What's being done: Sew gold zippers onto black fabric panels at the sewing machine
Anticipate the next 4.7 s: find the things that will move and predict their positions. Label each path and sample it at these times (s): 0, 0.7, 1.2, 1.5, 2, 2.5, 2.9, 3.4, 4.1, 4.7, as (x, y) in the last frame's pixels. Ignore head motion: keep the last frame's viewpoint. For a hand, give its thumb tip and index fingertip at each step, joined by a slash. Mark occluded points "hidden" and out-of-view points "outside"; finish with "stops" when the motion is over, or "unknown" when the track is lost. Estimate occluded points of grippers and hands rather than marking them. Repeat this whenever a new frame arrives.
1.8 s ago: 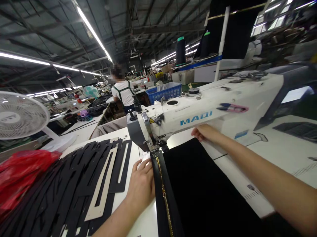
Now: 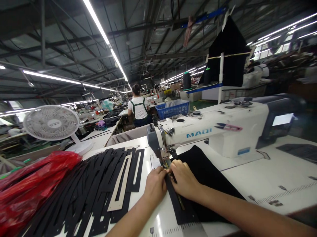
black fabric panel with gold zipper: (201, 181) (201, 183) (205, 183) (203, 181) (197, 168) (197, 163) (196, 162) (195, 165) (195, 161) (191, 164)
left hand: (164, 180)/(171, 172) (166, 188)/(173, 181) (168, 192)/(175, 187) (168, 190)/(176, 185) (165, 178)/(171, 175) (164, 181)/(172, 176) (163, 182)/(172, 176) (164, 181)/(172, 177) (162, 175)/(170, 173) (170, 183)/(173, 188)
right hand: (173, 176)/(172, 176) (183, 182)/(178, 181) (187, 215)/(176, 207) (187, 210)/(177, 206) (180, 189)/(173, 190) (176, 179)/(172, 179) (170, 163)/(171, 161) (177, 178)/(168, 176) (178, 178)/(167, 173) (205, 157)/(207, 159)

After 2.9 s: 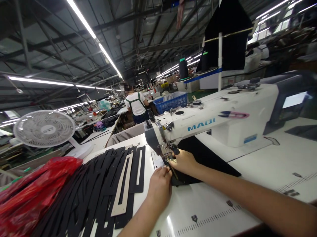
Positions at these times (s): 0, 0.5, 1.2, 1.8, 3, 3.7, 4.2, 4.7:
black fabric panel with gold zipper: (199, 157) (198, 160) (197, 156) (194, 160) (192, 152) (190, 149) stops
left hand: (166, 182)/(174, 174) (167, 181)/(174, 175) (164, 174)/(172, 171) (173, 182)/(177, 187) (167, 174)/(171, 172) (167, 170)/(168, 169) stops
right hand: (171, 160)/(173, 158) (180, 176)/(171, 174) (182, 176)/(169, 172) (208, 151)/(210, 152) (178, 172)/(171, 169) (174, 165)/(168, 164) (174, 165)/(168, 165) (176, 167)/(169, 162)

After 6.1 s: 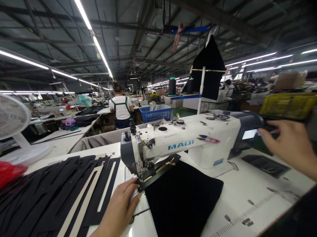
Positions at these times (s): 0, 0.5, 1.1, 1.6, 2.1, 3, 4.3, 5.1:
black fabric panel with gold zipper: (181, 196) (183, 192) (196, 201) (221, 209) (236, 211) (190, 182) (182, 185) (195, 221)
left hand: (138, 195)/(140, 188) (140, 197)/(141, 184) (161, 232)/(164, 220) (166, 197)/(170, 188) (165, 194)/(166, 192) (130, 196)/(131, 200) (118, 214)/(119, 211) outside

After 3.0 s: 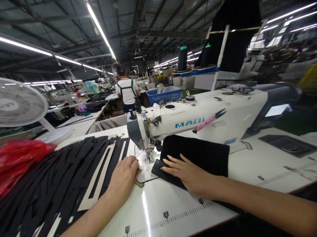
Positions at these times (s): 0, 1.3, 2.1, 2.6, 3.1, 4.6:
black fabric panel with gold zipper: (196, 158) (187, 160) (198, 188) (224, 200) (216, 196) (195, 184)
left hand: (139, 168)/(140, 171) (128, 180)/(130, 178) (150, 208)/(155, 198) (166, 227)/(152, 165) (168, 233)/(172, 205) (158, 218)/(157, 230)
right hand: (185, 180)/(162, 170) (174, 143)/(174, 137) (199, 155)/(196, 157) (232, 185)/(216, 169) (201, 151)/(201, 147) (167, 138)/(164, 133)

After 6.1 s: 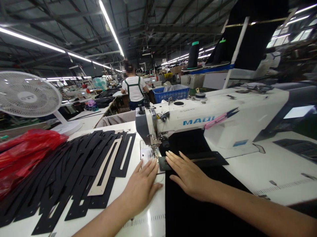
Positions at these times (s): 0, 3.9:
black fabric panel with gold zipper: (203, 181) (191, 167)
right hand: (173, 173)/(165, 160) outside

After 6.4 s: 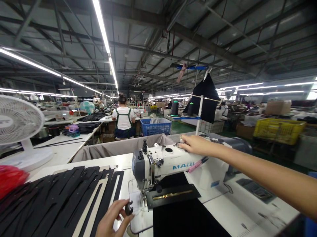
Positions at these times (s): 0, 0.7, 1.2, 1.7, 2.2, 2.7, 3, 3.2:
right hand: (180, 144)/(184, 144) (177, 134)/(187, 137) (176, 144)/(180, 147) (175, 143)/(178, 146) (181, 143)/(180, 145) (186, 139)/(183, 141) (189, 142)/(187, 145) (188, 143)/(186, 145)

